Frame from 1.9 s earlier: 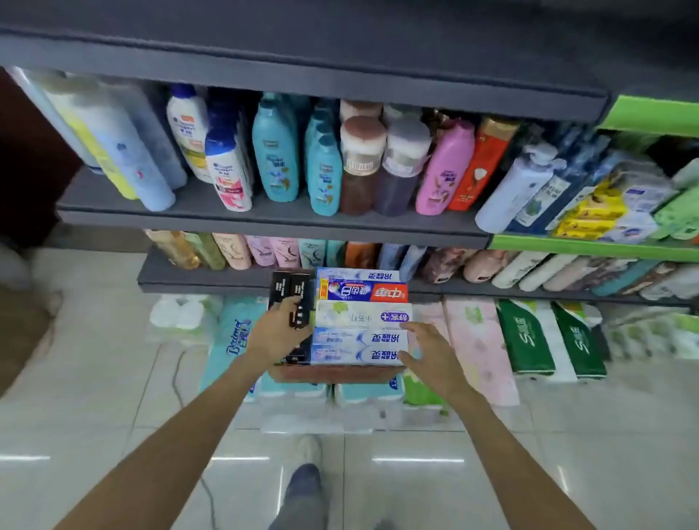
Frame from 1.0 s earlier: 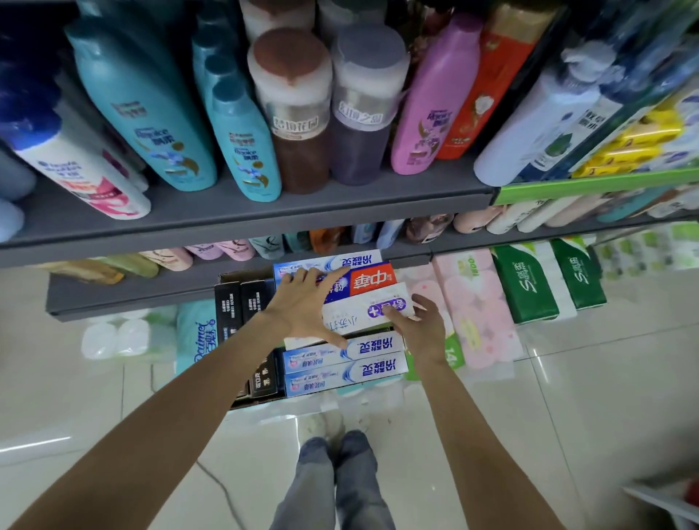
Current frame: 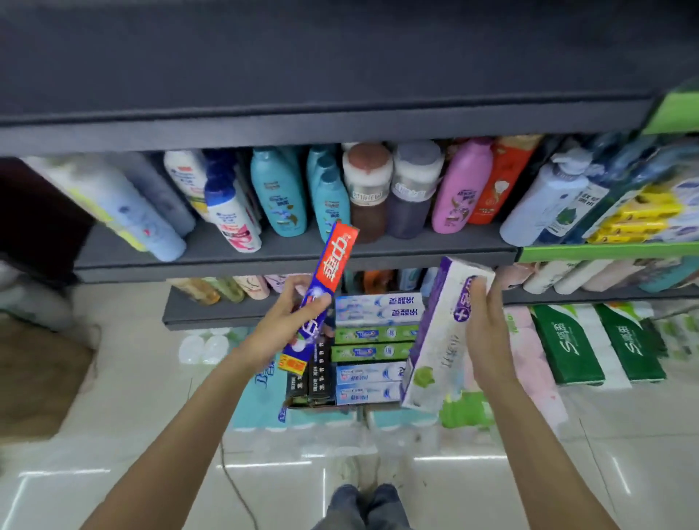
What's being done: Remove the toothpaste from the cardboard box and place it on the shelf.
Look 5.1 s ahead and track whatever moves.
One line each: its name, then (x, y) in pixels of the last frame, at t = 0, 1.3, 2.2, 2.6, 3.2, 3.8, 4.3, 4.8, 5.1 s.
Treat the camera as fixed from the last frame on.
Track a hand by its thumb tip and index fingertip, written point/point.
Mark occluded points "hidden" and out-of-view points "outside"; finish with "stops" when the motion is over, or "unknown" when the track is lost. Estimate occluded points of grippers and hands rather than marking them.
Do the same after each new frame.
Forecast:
red and blue toothpaste box: (318, 297) outside outside outside stops
white toothpaste box with purple logo: (446, 333) outside outside stops
white and light blue toothpaste box: (370, 373) (370, 373) (370, 373) (370, 373) (370, 373) (370, 373) (366, 313) (257, 281) (86, 196)
white and light blue toothpaste box: (369, 393) (369, 393) (369, 393) (369, 393) (369, 393) (369, 393) (387, 314) (322, 272) (209, 169)
left hand: (336, 300)/(319, 288) outside outside outside (356, 320)/(353, 302) (379, 406)/(378, 353) (394, 321)/(371, 307) (282, 289)/(258, 267) (126, 222)/(88, 178)
right hand: (483, 277)/(480, 263) outside outside outside (411, 318)/(402, 302) (421, 395)/(402, 356) (388, 328)/(400, 287) (325, 311)/(310, 253) (216, 217)/(224, 154)

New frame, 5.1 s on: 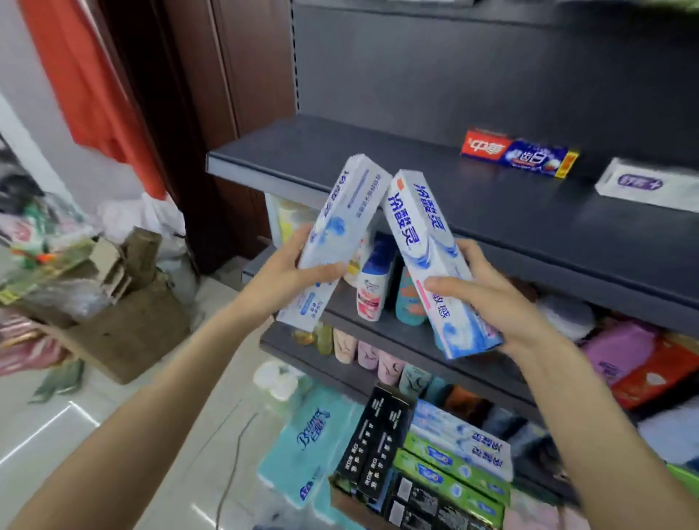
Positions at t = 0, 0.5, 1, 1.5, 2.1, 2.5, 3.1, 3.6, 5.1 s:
white and light blue toothpaste box: (333, 243) (274, 121) (263, 91) (305, 88) (315, 112) stops
white and light blue toothpaste box: (440, 264) (358, 103) (328, 111) (328, 104) (329, 96) stops
green and blue toothpaste box: (457, 467) (457, 467) (457, 467) (457, 467) (457, 467) (457, 467) (457, 467) (484, 446) (354, 132)
green and blue toothpaste box: (449, 488) (449, 488) (449, 488) (449, 488) (449, 488) (449, 488) (449, 488) (487, 468) (438, 139)
left hand: (346, 268)/(337, 232) (273, 136)/(281, 106) (270, 97)/(263, 82) (304, 84)/(315, 105) (326, 121)/(339, 124) (419, 348)/(429, 346) (427, 482)/(446, 442) (463, 483)/(459, 437) (347, 115)/(351, 104)
right hand: (415, 293)/(431, 252) (361, 114)/(363, 90) (340, 99)/(338, 97) (331, 111)/(327, 78) (350, 143)/(348, 135) (445, 377)/(441, 366) outside/(474, 477) (519, 490)/(519, 452) (420, 140)/(424, 102)

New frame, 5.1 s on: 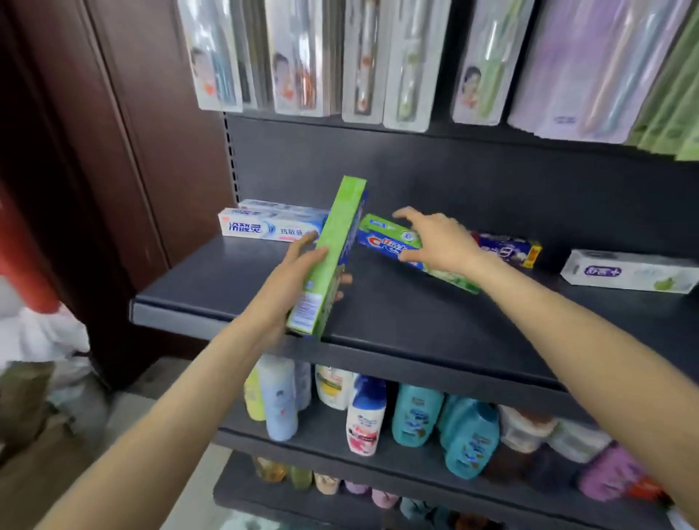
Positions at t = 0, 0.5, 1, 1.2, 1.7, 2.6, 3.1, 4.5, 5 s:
green and blue toothpaste box: (328, 257) (312, 237) (364, 224) (407, 228) (408, 255) (424, 258) (406, 251) hidden hidden
green and blue toothpaste box: (417, 252) (390, 237) (402, 234) (382, 231) (413, 232) (389, 231) (413, 231) stops
left hand: (326, 250)/(324, 232) (313, 211)/(333, 225) (358, 209)/(369, 215) (373, 223)/(379, 230) (406, 216)/(409, 213) (372, 235)/(383, 218) (368, 193)/(374, 192) outside outside
right hand: (399, 255)/(395, 215) (390, 241)/(379, 219) (356, 242)/(362, 224) (414, 249)/(413, 224) (434, 261)/(417, 233) (458, 270)/(442, 238) (432, 260)/(420, 237) outside outside

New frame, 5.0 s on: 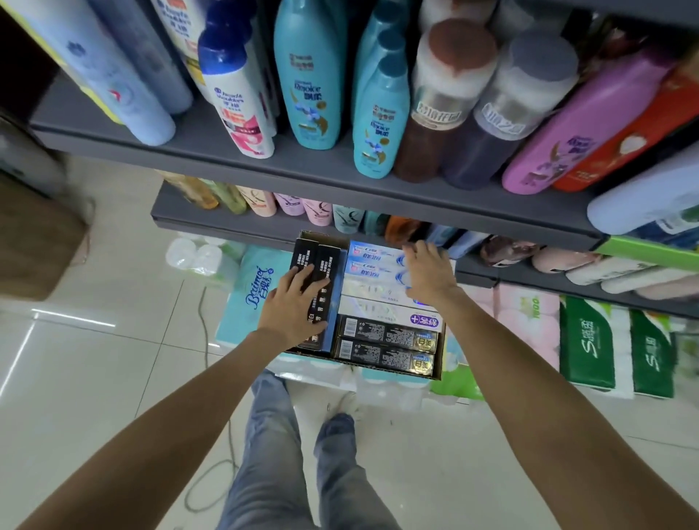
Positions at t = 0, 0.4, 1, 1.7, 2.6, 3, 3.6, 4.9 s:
white and light blue toothpaste box: (388, 255) (405, 286) (365, 306) outside outside outside outside hidden
white and light blue toothpaste box: (384, 272) (388, 290) (327, 304) outside outside outside hidden hidden
black and gold toothpaste box: (300, 279) (300, 279) (300, 279) (300, 279) (300, 279) (300, 279) (300, 279) (313, 295)
black and gold toothpaste box: (323, 293) (323, 293) (323, 293) (323, 293) (323, 293) (323, 293) (323, 293) (337, 298)
left hand: (327, 319)/(325, 274) (382, 294)/(356, 264) (360, 317)/(369, 304) outside outside outside outside (337, 321)/(307, 269)
right hand: (410, 289)/(408, 247) (388, 310)/(415, 288) (413, 313)/(389, 249) outside unknown

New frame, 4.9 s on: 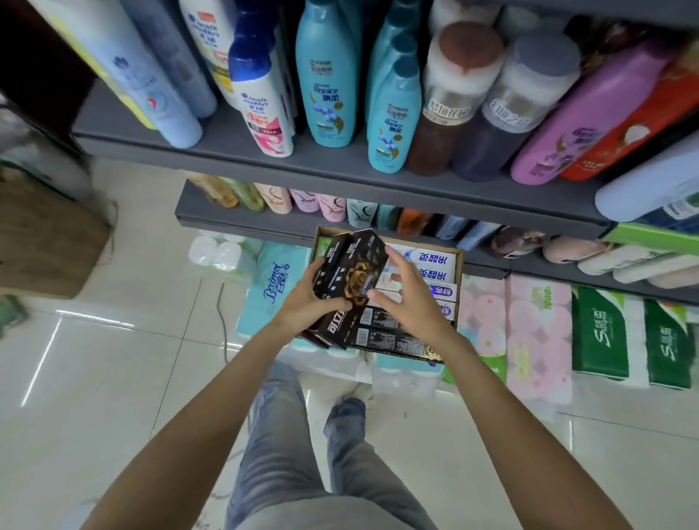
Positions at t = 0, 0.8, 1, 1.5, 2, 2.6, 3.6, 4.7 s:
black and gold toothpaste box: (331, 284) (455, 337) (543, 295) hidden outside outside hidden hidden
black and gold toothpaste box: (354, 286) (625, 409) outside outside outside outside stops
left hand: (355, 307)/(325, 261) (462, 318)/(458, 303) (564, 268)/(554, 246) unknown
right hand: (369, 290)/(385, 246) (698, 410)/outside outside unknown

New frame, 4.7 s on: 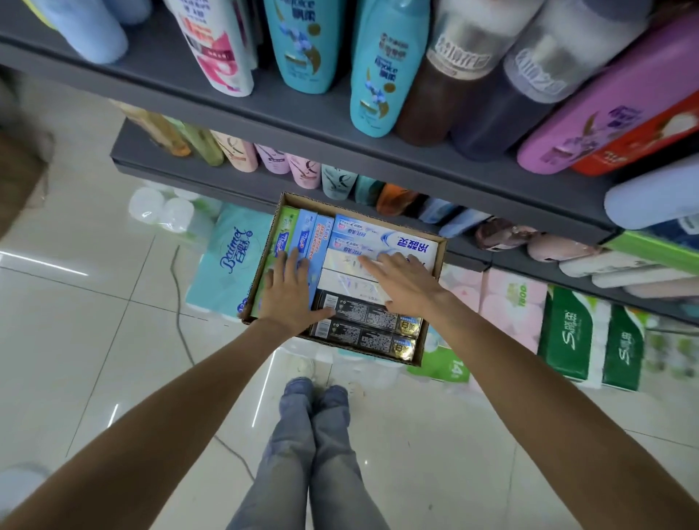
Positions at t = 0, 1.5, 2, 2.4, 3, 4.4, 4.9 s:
white toothpaste box with purple logo: (360, 288) (360, 242) (315, 242) (260, 173) hidden outside outside
white toothpaste box with purple logo: (360, 267) (404, 258) (371, 272) (311, 228) hidden hidden hidden
left hand: (334, 306)/(305, 254) (388, 312)/(358, 259) (362, 360)/(359, 274) (267, 293)/(298, 227) unknown
right hand: (390, 301)/(363, 251) (416, 256)/(410, 238) (410, 256)/(444, 180) (367, 164)/(445, 6) unknown

